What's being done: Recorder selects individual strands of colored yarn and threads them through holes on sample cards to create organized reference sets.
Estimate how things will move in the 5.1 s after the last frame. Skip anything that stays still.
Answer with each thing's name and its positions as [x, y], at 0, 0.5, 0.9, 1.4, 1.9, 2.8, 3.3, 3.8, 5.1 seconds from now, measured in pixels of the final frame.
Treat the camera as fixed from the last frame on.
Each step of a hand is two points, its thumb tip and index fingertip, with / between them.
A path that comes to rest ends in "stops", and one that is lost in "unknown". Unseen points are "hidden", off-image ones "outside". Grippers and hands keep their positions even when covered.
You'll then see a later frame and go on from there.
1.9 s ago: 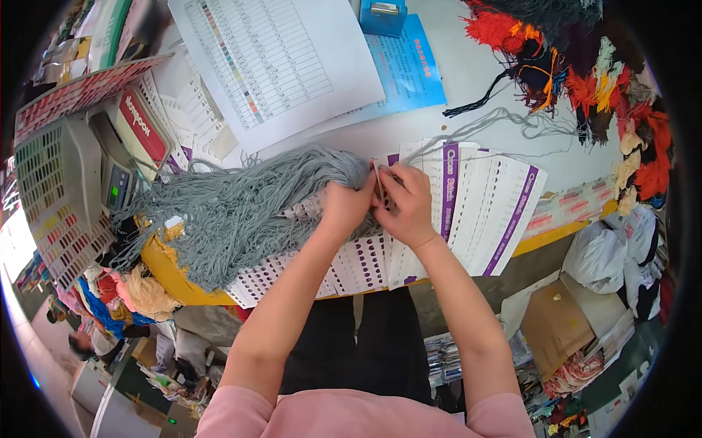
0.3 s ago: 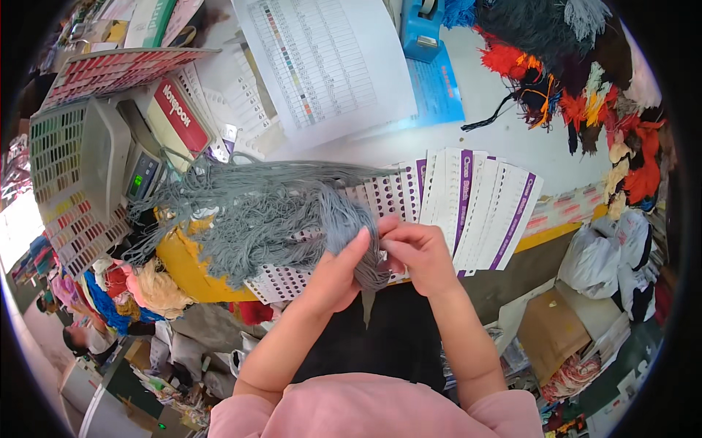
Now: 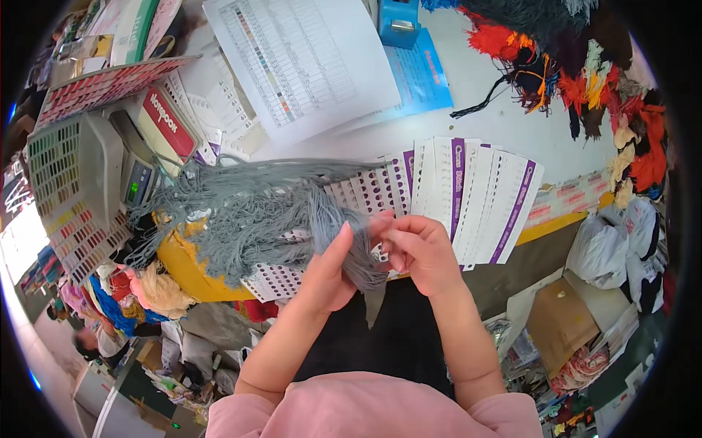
large grey yarn bundle: [318, 214] [336, 220] [338, 216] [228, 246] [340, 166] [340, 166] [247, 223] [336, 232] [368, 216]
grey yarn strand: hidden hidden [397, 231] [563, 141] [500, 130] [486, 137] [298, 182] hidden hidden
left hand: [342, 223]/[384, 223] [387, 234]/[396, 220] [379, 228]/[392, 225] [237, 275]/[239, 279] [407, 166]/[404, 167] [376, 176]/[378, 171] [203, 213]/[208, 210] [369, 243]/[394, 231] [418, 229]/[425, 221]
right hand: [393, 234]/[383, 233] [410, 240]/[404, 237] [419, 241]/[416, 241] [596, 161]/[590, 154] [420, 201]/[437, 169] [415, 182]/[414, 166] [398, 184]/[405, 152] [423, 207]/[423, 202] [434, 244]/[428, 244]

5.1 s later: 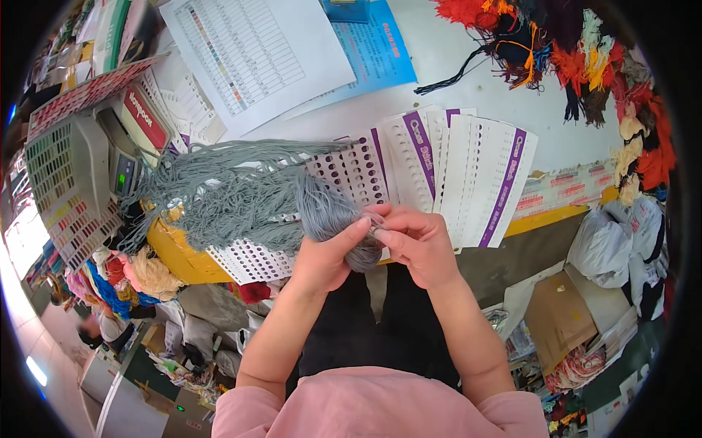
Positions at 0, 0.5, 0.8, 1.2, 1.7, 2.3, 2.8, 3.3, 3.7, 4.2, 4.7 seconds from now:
large grey yarn bundle: [310, 205] [227, 216] [268, 174] [284, 166] [314, 147] [311, 148] [312, 146] [308, 151] [185, 215] [324, 200] [332, 201]
grey yarn strand: [373, 224] [503, 175] [491, 146] [570, 142] [489, 127] [487, 126] [478, 128] [458, 129] [287, 147] hidden hidden
left hand: [362, 220]/[376, 210] [183, 241]/[182, 241] [296, 186]/[307, 186] [340, 167]/[348, 164] [384, 155]/[380, 155] [373, 157]/[372, 162] [367, 150]/[366, 147] [341, 160]/[341, 163] [148, 253]/[175, 229] [345, 203]/[390, 202] [367, 208]/[399, 207]
right hand: [382, 236]/[376, 236] [631, 183]/[629, 173] [518, 163]/[518, 157] [533, 167]/[525, 160] [402, 166]/[409, 151] [404, 157]/[410, 142] [382, 168]/[382, 143] [383, 162]/[386, 138] [378, 164]/[384, 134] [387, 228]/[379, 230] [389, 234]/[380, 234]

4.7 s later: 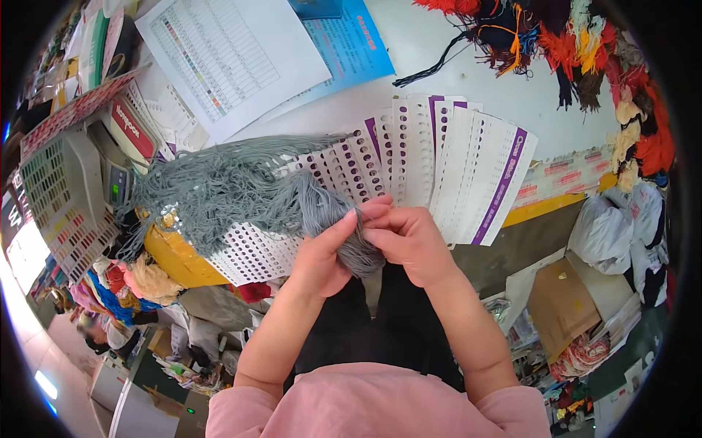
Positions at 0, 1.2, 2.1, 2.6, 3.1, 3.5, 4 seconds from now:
large grey yarn bundle: [310, 203] [309, 200] [209, 217] [305, 141] [305, 133] [314, 139] [210, 230]
grey yarn strand: hidden [369, 211] [583, 117] [493, 103] [486, 102] [469, 105] hidden
left hand: [346, 208]/[380, 205] [355, 217]/[371, 209] [193, 243]/[193, 253] [379, 145]/[374, 150] [365, 139]/[364, 141] [361, 158]/[359, 153] [214, 252]/[247, 228]
right hand: [370, 234]/[361, 234] [384, 226]/[378, 226] [608, 147]/[602, 132] [399, 157]/[400, 146] [378, 162]/[377, 137] [387, 150]/[383, 133] [379, 159]/[386, 134]

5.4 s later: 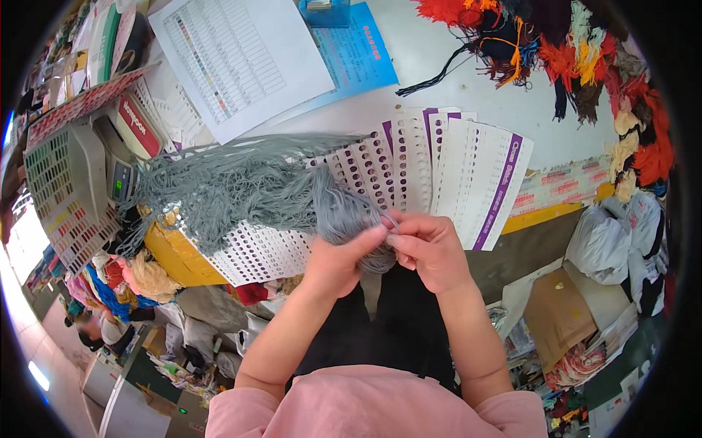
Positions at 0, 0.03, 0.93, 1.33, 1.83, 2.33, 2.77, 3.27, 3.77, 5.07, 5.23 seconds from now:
large grey yarn bundle: [327, 203] [328, 204] [332, 214] [320, 209] [217, 219] [312, 139] [315, 137] [317, 139] [315, 140] [171, 246] [134, 299]
grey yarn strand: [389, 222] [391, 223] [388, 245] [404, 228] [571, 132] [507, 115] [501, 110] [497, 111] [493, 114] [285, 140] hidden
left hand: [376, 225]/[384, 217] [379, 227]/[385, 217] [376, 237]/[373, 243] [323, 222]/[331, 229] [240, 219]/[244, 214] [384, 147]/[381, 151] [386, 156]/[381, 156] [391, 154]/[386, 160] [378, 153]/[376, 163] [90, 284]/[101, 256] [72, 374]/[66, 348]
right hand: [395, 239]/[392, 239] [396, 240]/[393, 240] [402, 253]/[386, 258] [458, 240]/[456, 235] [549, 154]/[543, 141] [413, 161]/[416, 146] [401, 161]/[401, 140] [404, 166]/[404, 146] [399, 158]/[400, 133] [384, 156]/[389, 128] [390, 154]/[394, 125]

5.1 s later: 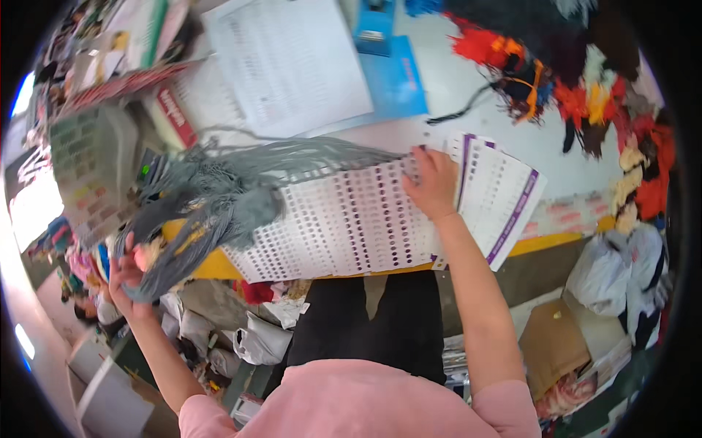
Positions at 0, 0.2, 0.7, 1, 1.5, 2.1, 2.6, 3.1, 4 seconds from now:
large grey yarn bundle: [197, 235] [156, 282] [251, 282] [358, 226] [368, 226] [366, 218] [369, 217] [367, 212] [356, 174]
grey yarn strand: hidden hidden hidden hidden hidden [426, 238] [432, 241] [429, 243] [537, 146]
left hand: [109, 261]/[124, 235] [75, 346]/[75, 319] [279, 321]/[312, 308] [403, 237]/[431, 230] [401, 230]/[436, 234] [397, 219]/[437, 227] [424, 238]/[438, 236] [420, 227]/[424, 228] [403, 178]/[408, 179]
right hand: [408, 176]/[415, 152] [413, 175]/[420, 149] [424, 205]/[429, 189] [428, 257]/[420, 256] [432, 256]/[423, 248] [430, 256]/[421, 255] [443, 257]/[436, 258] [439, 256]/[432, 257] [461, 168]/[463, 165]

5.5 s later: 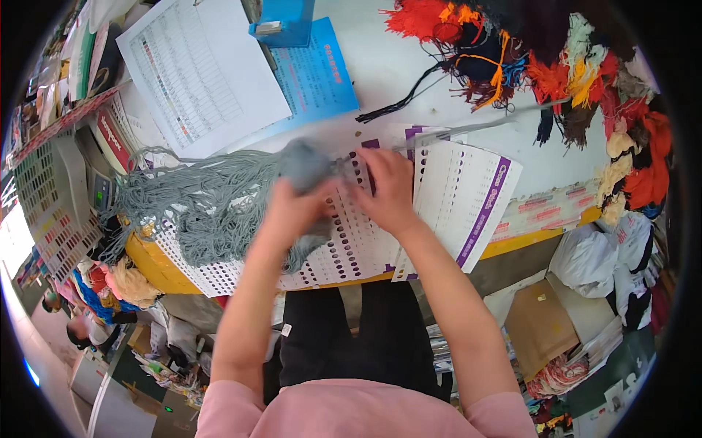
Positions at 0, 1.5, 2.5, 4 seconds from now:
large grey yarn bundle: [287, 177] [264, 225] [221, 228] [288, 161]
grey yarn strand: hidden [317, 238] [547, 137] [484, 128]
left hand: [320, 188]/[318, 182] [300, 242]/[332, 234] [271, 233]/[278, 229] [361, 168]/[361, 176]
right hand: [361, 179]/[361, 156] [328, 261]/[320, 257] [505, 166]/[497, 152] [370, 188]/[372, 160]

